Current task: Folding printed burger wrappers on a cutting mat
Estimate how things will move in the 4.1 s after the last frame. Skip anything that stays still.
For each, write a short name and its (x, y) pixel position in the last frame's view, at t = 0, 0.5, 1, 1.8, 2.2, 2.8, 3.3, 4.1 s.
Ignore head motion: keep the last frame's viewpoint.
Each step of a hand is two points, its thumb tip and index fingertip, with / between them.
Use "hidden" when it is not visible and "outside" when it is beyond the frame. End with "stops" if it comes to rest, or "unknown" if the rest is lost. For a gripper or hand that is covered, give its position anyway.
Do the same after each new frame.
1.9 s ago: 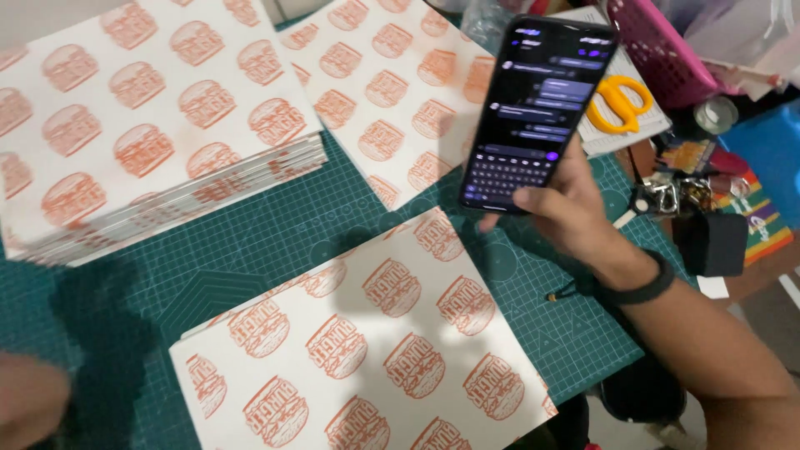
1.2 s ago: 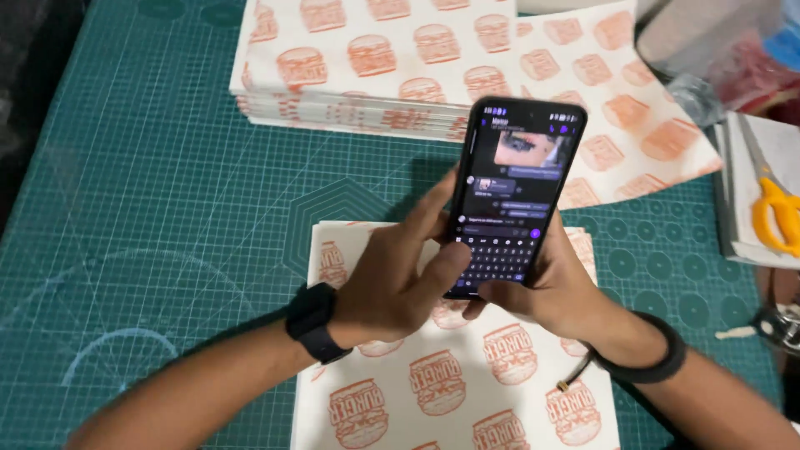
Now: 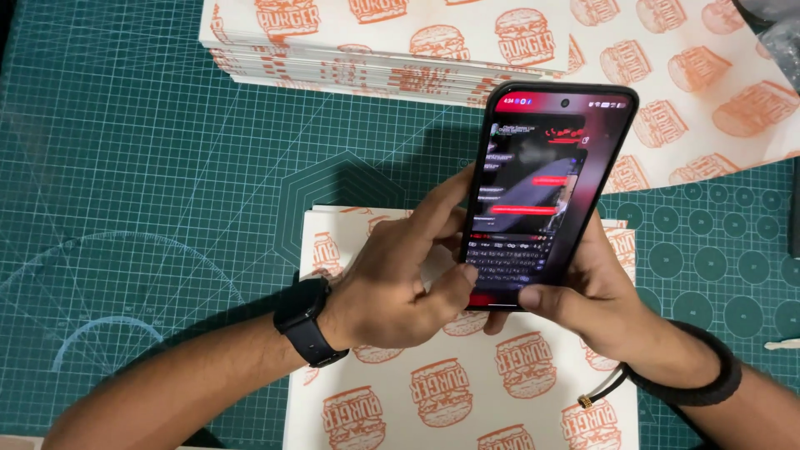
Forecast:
left hand: (472, 269)/(480, 167) (471, 275)/(479, 163) (477, 272)/(472, 162) (482, 273)/(476, 162) (477, 278)/(472, 161) (481, 285)/(474, 158) (478, 273)/(469, 163) (489, 272)/(471, 161)
right hand: (519, 296)/(527, 203) (522, 298)/(521, 213) (518, 293)/(525, 202) (529, 294)/(514, 215) (534, 299)/(519, 211) (523, 304)/(527, 211) (506, 309)/(517, 218) (516, 307)/(520, 212)

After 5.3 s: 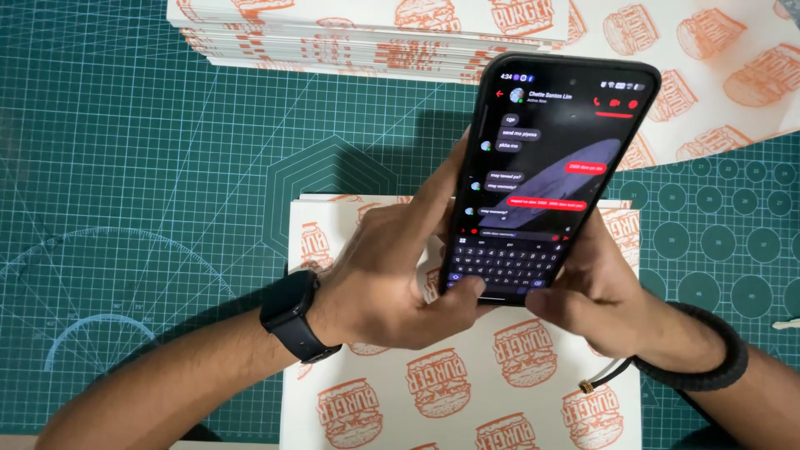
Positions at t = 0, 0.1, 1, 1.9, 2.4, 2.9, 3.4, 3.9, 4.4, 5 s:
right hand: (528, 295)/(507, 219) (526, 296)/(492, 237) (519, 292)/(529, 199) (513, 300)/(520, 204) (507, 300)/(513, 210) (527, 281)/(530, 202) (509, 305)/(524, 204) (521, 301)/(514, 206) (523, 287)/(531, 198) (514, 305)/(508, 216)

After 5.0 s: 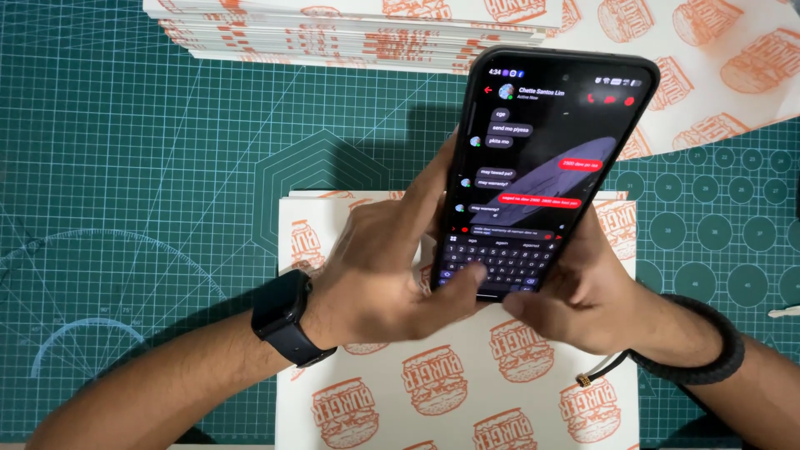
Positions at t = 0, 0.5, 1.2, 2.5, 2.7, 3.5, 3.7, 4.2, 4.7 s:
black smartphone: (541, 175) (544, 175) (546, 175) (540, 176) (545, 181) (539, 183) (542, 181) (546, 181) (563, 184)
left hand: (477, 276)/(457, 136) (465, 283)/(457, 142) (472, 288)/(458, 139) (475, 277)/(458, 141) (464, 262)/(472, 159) (460, 244)/(467, 146) (458, 239)/(465, 144) (459, 238)/(471, 138) (470, 254)/(491, 153)
right hand: (509, 300)/(503, 209) (503, 282)/(516, 201) (558, 245)/(511, 182) (524, 276)/(524, 195) (541, 264)/(492, 196) (601, 213)/(483, 188) (591, 216)/(481, 188) (581, 221)/(478, 199) (558, 245)/(483, 218)

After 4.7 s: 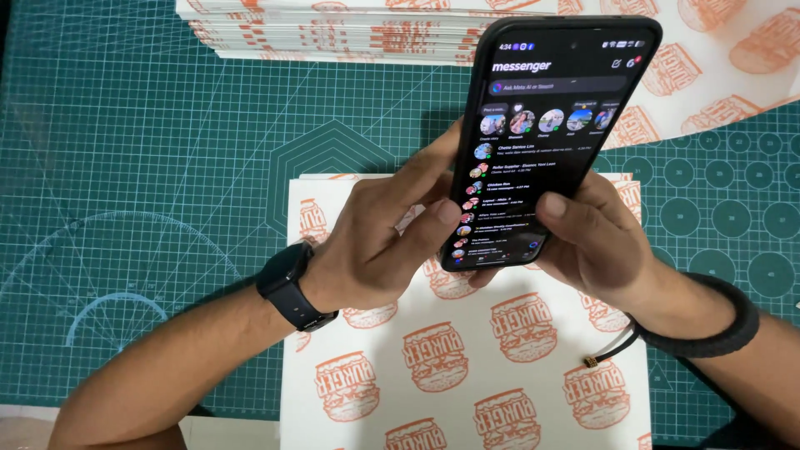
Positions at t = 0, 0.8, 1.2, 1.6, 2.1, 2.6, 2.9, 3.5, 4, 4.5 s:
black smartphone: (545, 144) (537, 137) (536, 135) (531, 139) (530, 143) (531, 141) (536, 140) (534, 142) (534, 141) (640, 103)
left hand: (454, 208)/(476, 117) (447, 200)/(462, 110) (445, 200)/(467, 112) (441, 198)/(466, 107) (443, 196)/(463, 105) (443, 196)/(465, 110) (442, 197)/(462, 111) (448, 202)/(465, 104) (449, 203)/(483, 166) (461, 195)/(487, 119)
right hand: (542, 204)/(476, 188) (573, 176)/(469, 173) (571, 176)/(466, 170) (572, 173)/(470, 164) (510, 229)/(476, 177) (520, 218)/(475, 184) (530, 203)/(477, 172) (569, 175)/(470, 168) (534, 202)/(482, 158) (688, 136)/(567, 113)

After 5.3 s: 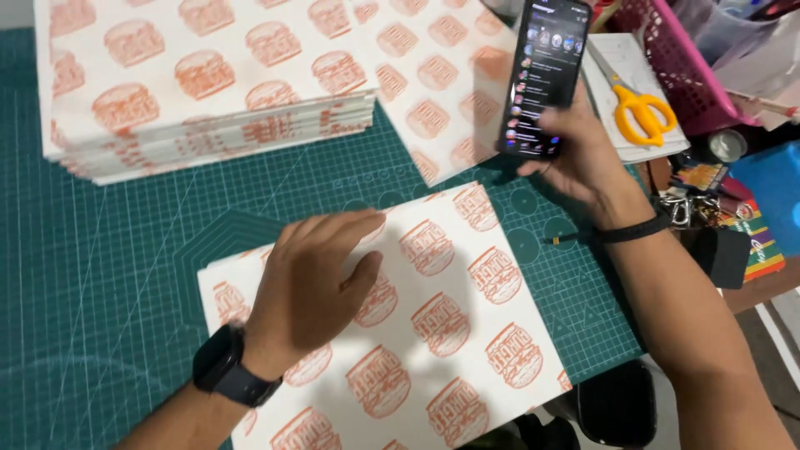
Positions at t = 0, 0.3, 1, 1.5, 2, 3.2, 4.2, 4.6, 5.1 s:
black smartphone: (545, 77) (551, 66) (556, 74) (557, 76) (561, 53) outside hidden hidden outside
right hand: (540, 121)/(538, 71) (513, 141)/(553, 58) (541, 123)/(557, 62) (538, 114)/(555, 69) (593, 62)/(538, 40) outside (497, 357)/(443, 397) (512, 357)/(480, 342) (462, 221)/(453, 185)

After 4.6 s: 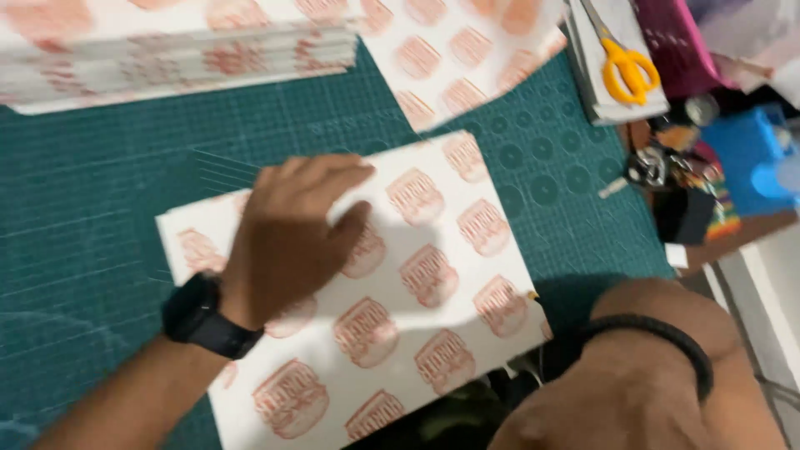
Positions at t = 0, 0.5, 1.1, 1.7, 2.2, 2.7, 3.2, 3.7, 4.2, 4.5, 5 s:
left hand: (359, 205)/(368, 172) (362, 207)/(369, 172) (341, 175)/(356, 143) (437, 141)/(436, 124) (416, 137)/(421, 128) (421, 160)/(423, 139) (436, 184)/(425, 139) stops
right hand: (513, 296)/(477, 283) (451, 167)/(444, 128) (442, 179)/(431, 145) (445, 180)/(435, 149) (450, 179)/(440, 149) (452, 179)/(442, 144) (476, 164)/(462, 157) (480, 155)/(484, 124) (476, 165)/(483, 125) (470, 164)/(484, 133) (472, 162)/(482, 132)

